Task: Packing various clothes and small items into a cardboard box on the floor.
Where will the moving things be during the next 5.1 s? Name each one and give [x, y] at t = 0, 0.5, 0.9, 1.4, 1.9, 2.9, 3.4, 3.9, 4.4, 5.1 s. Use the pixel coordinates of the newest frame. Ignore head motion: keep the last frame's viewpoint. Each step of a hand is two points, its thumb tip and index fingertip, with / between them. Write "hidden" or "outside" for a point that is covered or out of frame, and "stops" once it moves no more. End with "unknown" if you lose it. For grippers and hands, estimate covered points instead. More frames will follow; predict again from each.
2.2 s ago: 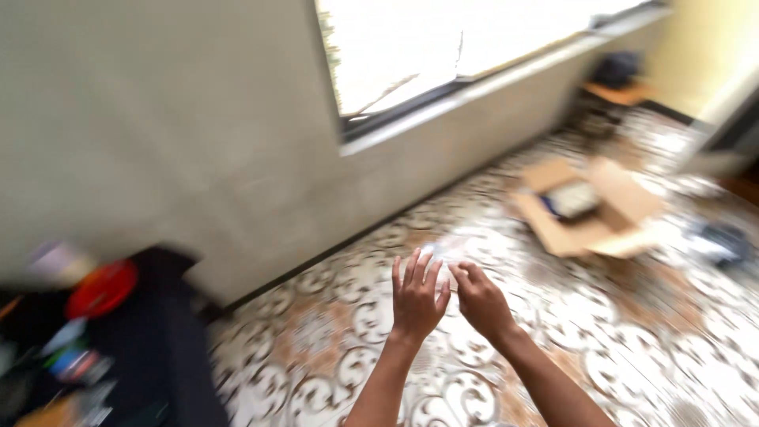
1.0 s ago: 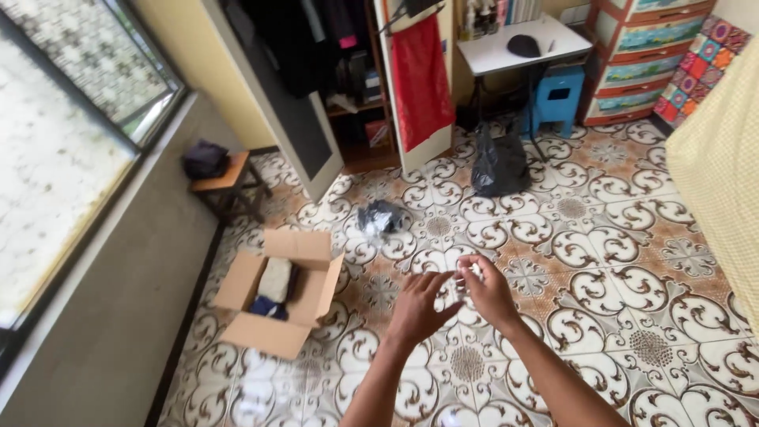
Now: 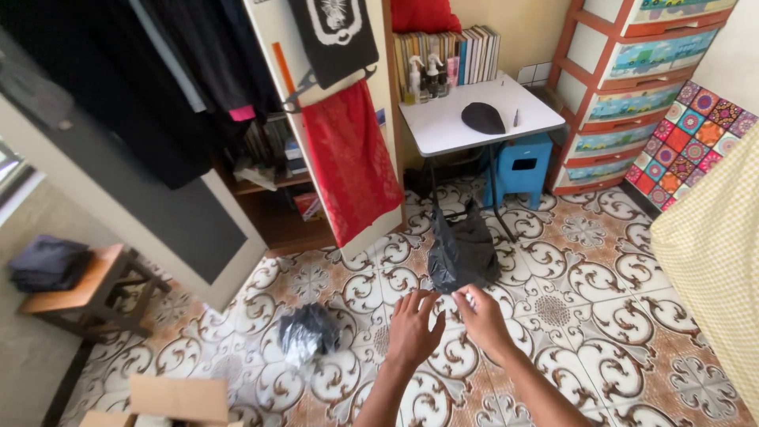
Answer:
black plastic trash bag: [461, 251] [461, 251] [461, 251] [461, 251] [452, 249] [455, 270] [456, 266] [457, 275] [450, 282] [440, 291]
small white scrap: [467, 299] [460, 291] [457, 297] [463, 252] [455, 233] [473, 255] [464, 244] hidden hidden hidden
left hand: [441, 314]/[438, 295] [445, 301]/[439, 283] [446, 298]/[443, 286] [457, 263]/[454, 252] [446, 249]/[436, 241] [447, 268]/[435, 247] [447, 266]/[442, 256] [418, 270]/[417, 272] [416, 263]/[413, 264] [416, 299]/[413, 295]
right hand: [454, 298]/[454, 303] [450, 288]/[452, 288] [450, 294]/[451, 292] [457, 250]/[458, 250] [450, 232]/[451, 232] [475, 255]/[475, 254] [465, 252]/[469, 247] [501, 251]/[504, 251] [509, 242]/[509, 241] [457, 301]/[453, 293]

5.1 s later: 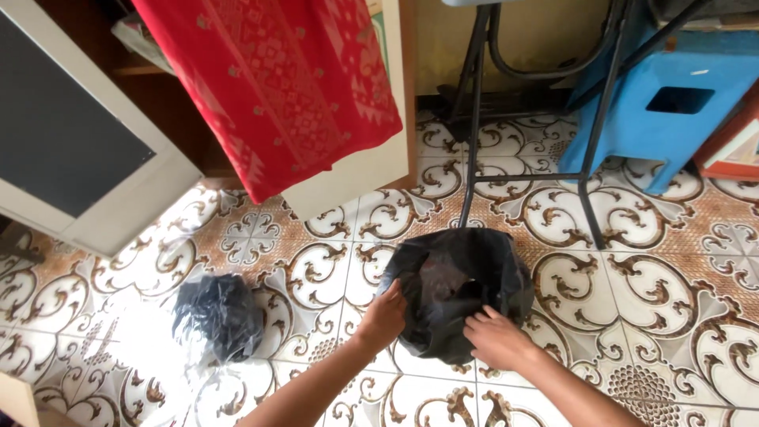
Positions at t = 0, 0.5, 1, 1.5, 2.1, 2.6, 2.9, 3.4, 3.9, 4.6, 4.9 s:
black plastic trash bag: [455, 291] [470, 263] [470, 263] [470, 263] [470, 263] [470, 263] [470, 263] [470, 263] [470, 263] hidden hidden
clear plastic bag with dark contents: [218, 320] [218, 320] [218, 320] [206, 307] [195, 291] [195, 299] [199, 301] [197, 301] [211, 285] [67, 293] [67, 293]
open cardboard box with clothes: [14, 403] [14, 403] [14, 403] [14, 403] [14, 403] [14, 403] [14, 403] [14, 403] [14, 403] outside outside
left hand: [394, 323]/[392, 312] [353, 340]/[350, 302] [220, 371]/[189, 338] [195, 376]/[165, 387] [137, 340]/[136, 344] [116, 318]/[129, 325] [149, 329]/[162, 329] [180, 321]/[192, 322] [161, 341]/[165, 336] outside outside
right hand: [473, 354]/[470, 332] [403, 329]/[400, 309] [277, 357]/[273, 324] [231, 334]/[257, 294] [259, 262]/[261, 263] [248, 237]/[252, 238] [245, 263]/[248, 266] [238, 345]/[222, 338] [224, 346]/[230, 341] outside/[41, 406] [82, 409]/[60, 394]

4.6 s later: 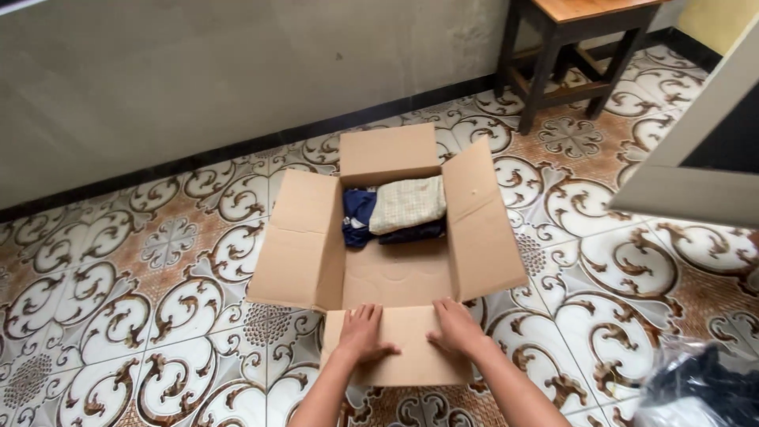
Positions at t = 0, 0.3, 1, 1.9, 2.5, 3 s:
open cardboard box with clothes: [394, 255] [384, 245] [383, 226] [375, 214] [385, 203] [391, 202]
left hand: [400, 350]/[380, 299] [389, 334]/[381, 299] [396, 292]/[385, 268] [393, 275]/[383, 257] [402, 265]/[395, 247] [401, 266]/[399, 248]
right hand: [427, 334]/[435, 301] [434, 320]/[435, 291] [434, 281]/[433, 248] [430, 307]/[441, 282] [433, 295]/[441, 270] [434, 249]/[432, 228]

